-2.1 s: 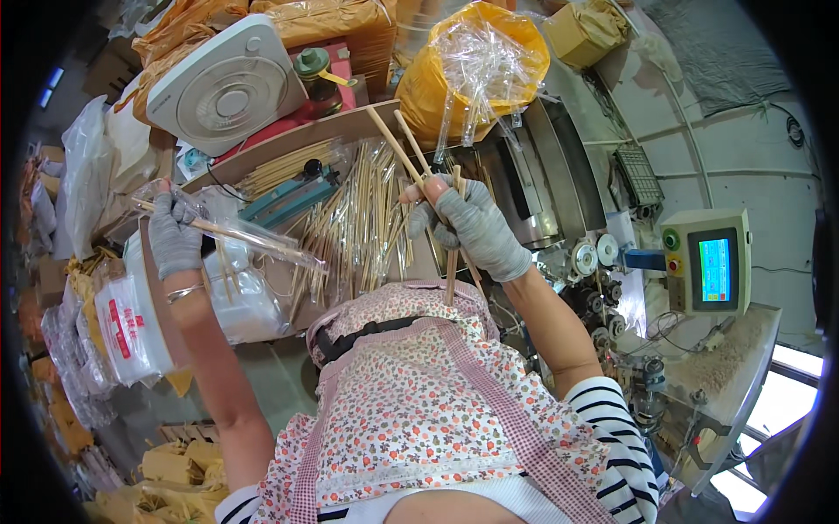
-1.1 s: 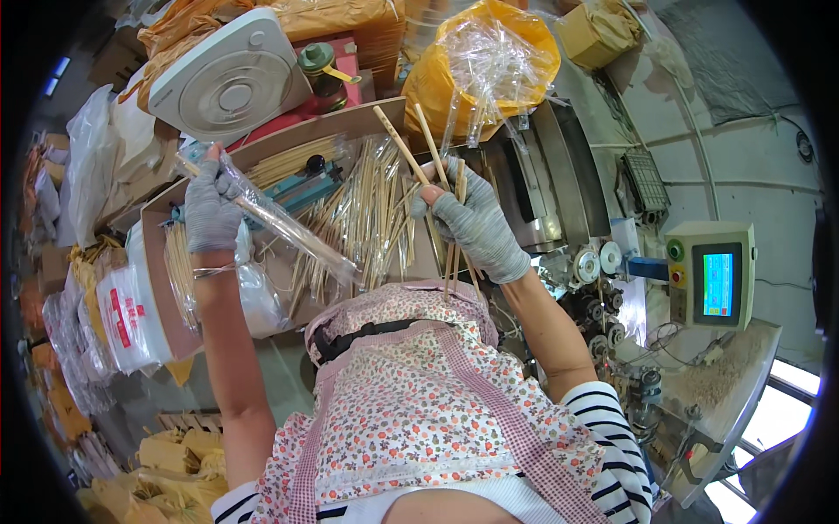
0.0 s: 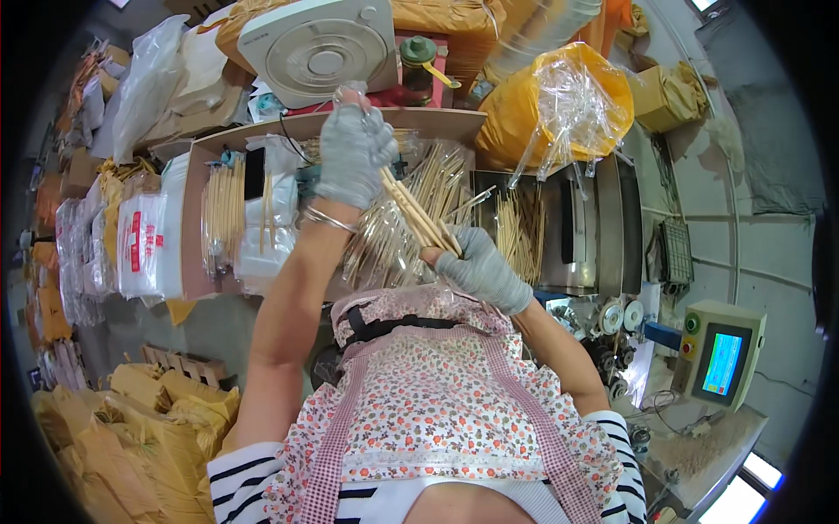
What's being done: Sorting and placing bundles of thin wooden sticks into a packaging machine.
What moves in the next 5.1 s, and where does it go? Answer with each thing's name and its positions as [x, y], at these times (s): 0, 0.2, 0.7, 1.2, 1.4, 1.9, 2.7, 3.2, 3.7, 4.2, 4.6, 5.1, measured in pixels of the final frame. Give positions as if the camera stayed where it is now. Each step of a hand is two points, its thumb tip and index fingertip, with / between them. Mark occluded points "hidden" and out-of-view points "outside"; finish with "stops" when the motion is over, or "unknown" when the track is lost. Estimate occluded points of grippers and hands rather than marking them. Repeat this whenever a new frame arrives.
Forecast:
bunch of wooden sticks: [430, 231] [432, 217] [462, 239] [517, 216] [505, 220] [551, 226] [622, 253] [611, 238] [541, 257] hidden hidden hidden
clear plastic wrappers: [361, 151] [398, 215] [293, 154] [409, 201] [451, 212] [362, 175] [553, 117] hidden hidden hidden hidden hidden
pile of plastic-wrapped sticks: [406, 223] [406, 223] [406, 223] [406, 223] [406, 223] [406, 223] [406, 223] [406, 223] [406, 223] [404, 207] [420, 203] [410, 207]
single wooden stick: hidden hidden hidden hidden hidden [336, 115] [582, 77] hidden hidden hidden hidden hidden
left hand: [350, 88]/[361, 110] [370, 125]/[382, 141] [243, 117]/[241, 125] [377, 141]/[386, 132] [482, 165]/[487, 166] [319, 126]/[311, 100] [589, 59]/[584, 66] [574, 62]/[564, 56] [349, 224]/[346, 221] [351, 235]/[330, 201] [390, 228]/[376, 211] [375, 228]/[365, 210]
right hand: [431, 253]/[432, 258] [420, 236]/[420, 241] [472, 262]/[474, 270] [509, 218]/[512, 225] [494, 221]/[500, 228] [555, 209]/[532, 212] [642, 233]/[629, 222] [617, 220]/[601, 224] [531, 245]/[533, 247] [496, 245]/[502, 238] [440, 242]/[456, 230] [419, 193]/[436, 195]

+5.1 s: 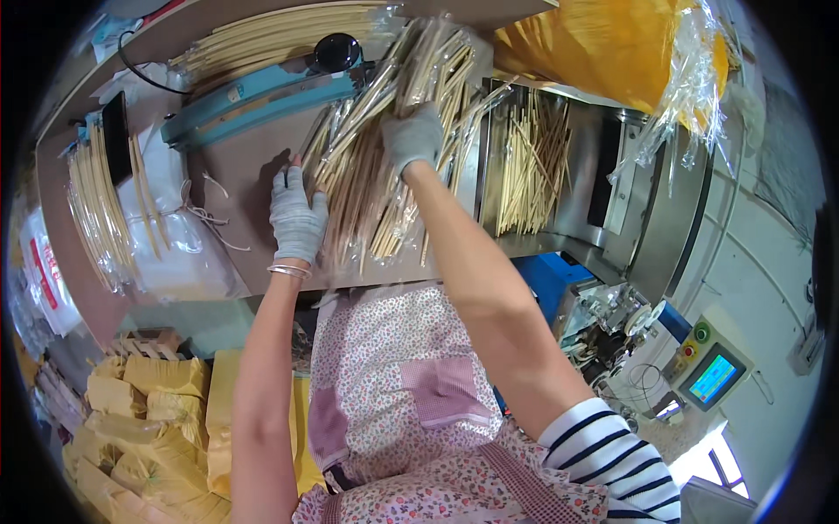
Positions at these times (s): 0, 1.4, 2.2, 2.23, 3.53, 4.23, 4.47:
pile of plastic-wrapped sticks: [387, 157] outside stops
bunch of wooden sticks: [426, 79] [555, 390] [572, 424] [568, 427] [534, 412] [606, 416] [608, 419]
left hand: [320, 184]/[300, 155] [615, 377]/[623, 250] [710, 315]/[688, 264] [727, 295]/[699, 252] [579, 426]/[612, 320] unknown
right hand: [393, 113]/[422, 114] [561, 440]/[521, 391] [584, 453]/[542, 433] [585, 453]/[544, 433] [499, 457]/[502, 405] [583, 477]/[519, 451] [604, 508]/[529, 496]

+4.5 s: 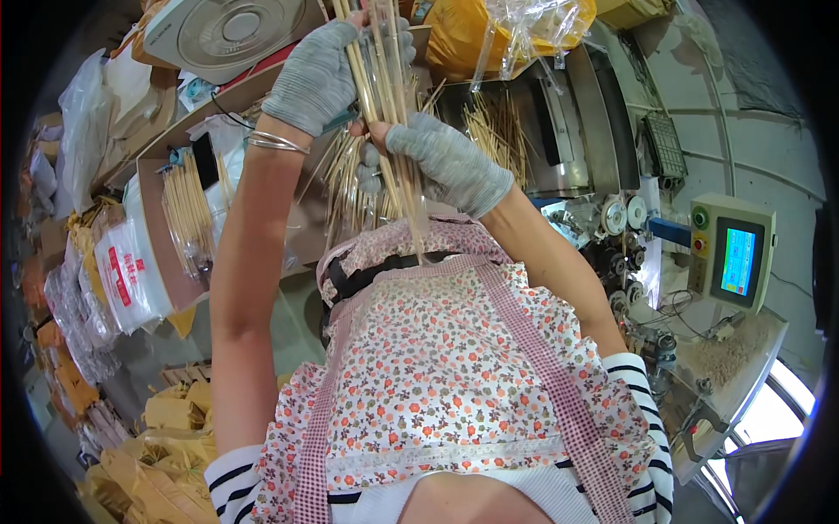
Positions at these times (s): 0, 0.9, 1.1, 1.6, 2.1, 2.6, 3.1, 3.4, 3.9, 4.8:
bunch of wooden sticks: [389, 111] [398, 161] [400, 163] [397, 168] [395, 175] [410, 170] [408, 172] [426, 168] [442, 124] [587, 70]
clear plastic wrappers: hidden hidden hidden hidden hidden hidden hidden hidden [432, 213] outside
left hand: [351, 21]/[386, 20] [395, 108]/[416, 114] [398, 145]/[417, 155] [408, 190]/[422, 190] [382, 135]/[402, 137] [421, 164]/[422, 184] [418, 162]/[431, 178] [430, 167]/[447, 181] [440, 166]/[459, 180] outside/[436, 3]
right hand: [382, 123]/[356, 138] [407, 182]/[401, 206] [419, 207]/[409, 205] [387, 151]/[392, 140] [408, 194]/[402, 162] [483, 93]/[464, 95] [419, 126]/[422, 129] [395, 114]/[403, 130] [433, 28]/[431, 67] [671, 35]/[653, 34]

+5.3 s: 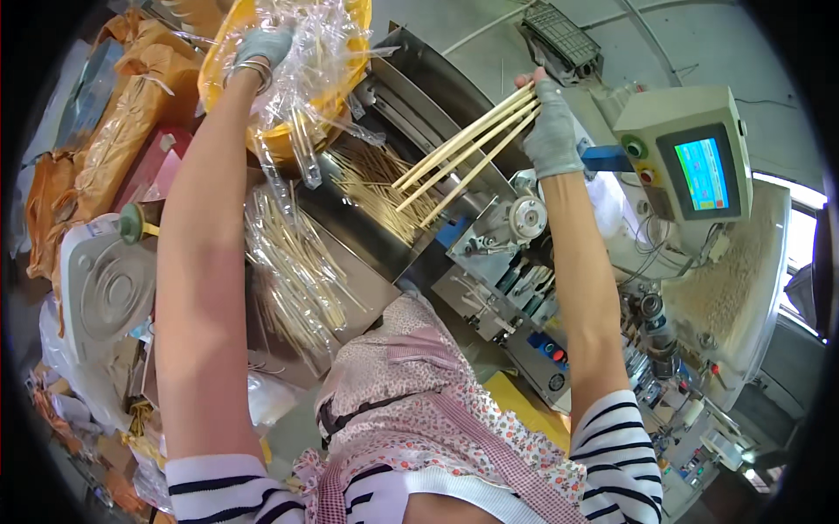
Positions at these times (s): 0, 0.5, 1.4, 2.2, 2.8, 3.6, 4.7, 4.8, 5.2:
bunch of wooden sticks: [468, 148] [402, 194] hidden hidden hidden hidden hidden hidden hidden
bunch of wooden sticks: hidden hidden hidden [283, 291] [286, 322] [269, 325] [242, 353] [237, 377] [275, 390]
left hand: [281, 19]/[261, 30] [115, 175]/[127, 151] [287, 304]/[279, 299] [270, 277]/[269, 270] [266, 297]/[274, 292] [243, 312]/[251, 309] [197, 343]/[203, 326] [192, 343]/[196, 329] [226, 337]/[235, 332]
right hand: [542, 69]/[524, 77] [374, 147]/[387, 150] [284, 273]/[294, 242] [284, 292]/[282, 282] [289, 329]/[280, 315] [277, 318]/[281, 304] [268, 382]/[263, 365] [269, 398]/[250, 372] [264, 404]/[247, 410]

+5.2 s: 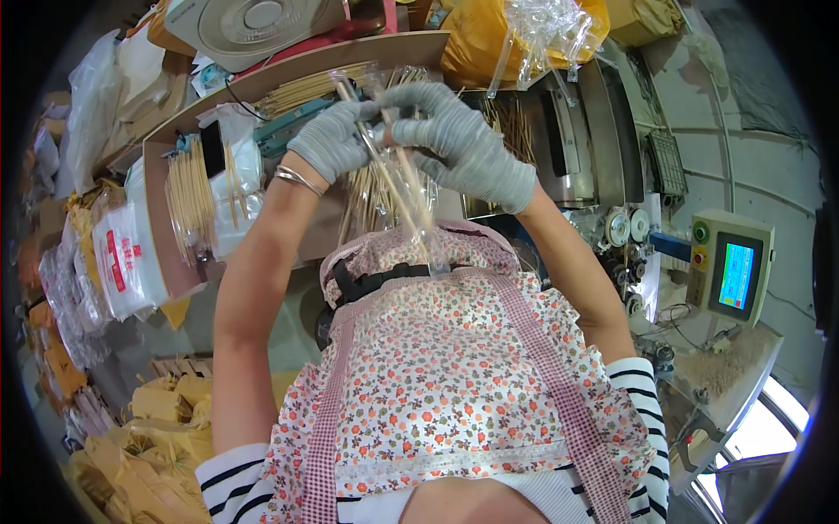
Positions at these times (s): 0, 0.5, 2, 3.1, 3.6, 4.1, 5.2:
bunch of wooden sticks: [389, 164] [391, 137] [479, 121] [458, 137] [451, 136] [547, 136] [424, 144]
clear plastic wrappers: hidden hidden hidden hidden [417, 212] [346, 214] [380, 186]
left hand: [376, 97]/[388, 100] [385, 80]/[414, 84] [443, 179]/[410, 162] [428, 173]/[429, 221] [420, 171]/[421, 216] [356, 213]/[359, 229] [370, 145]/[377, 155]
right hand: [409, 142]/[391, 127] [406, 139]/[405, 149] [528, 89]/[491, 93] [484, 91]/[469, 91] [472, 88]/[461, 88] [573, 80]/[564, 81] [422, 146]/[412, 153]

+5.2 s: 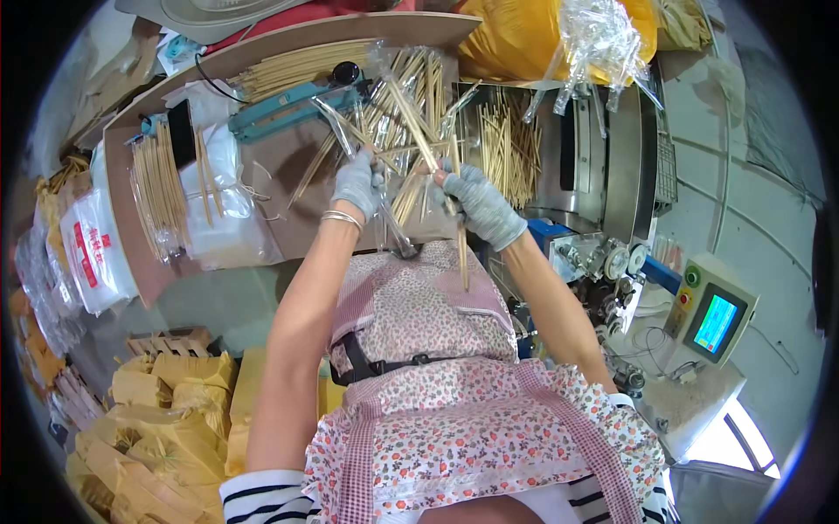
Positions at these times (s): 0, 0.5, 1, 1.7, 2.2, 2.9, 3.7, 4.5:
bunch of wooden sticks: [437, 168] [442, 176] [457, 149] [348, 191] [359, 189] [577, 35] [437, 199] [425, 199]
clear plastic wrappers: [374, 196] [422, 243] [222, 225] [242, 145] [328, 204] [236, 452] [330, 173] [329, 150]
left hand: [364, 146]/[372, 159] [420, 188]/[426, 203] [247, 192]/[248, 192] [259, 115]/[293, 109] [337, 176]/[367, 203] [199, 330]/[223, 358] [377, 148]/[376, 142] [365, 132]/[379, 122]
right hand: [436, 174]/[420, 175] [441, 168]/[425, 181] [456, 161]/[450, 171] [411, 246]/[415, 250] [471, 173]/[463, 149] [583, 140]/[576, 132] [474, 310]/[472, 311] [453, 300]/[446, 302]

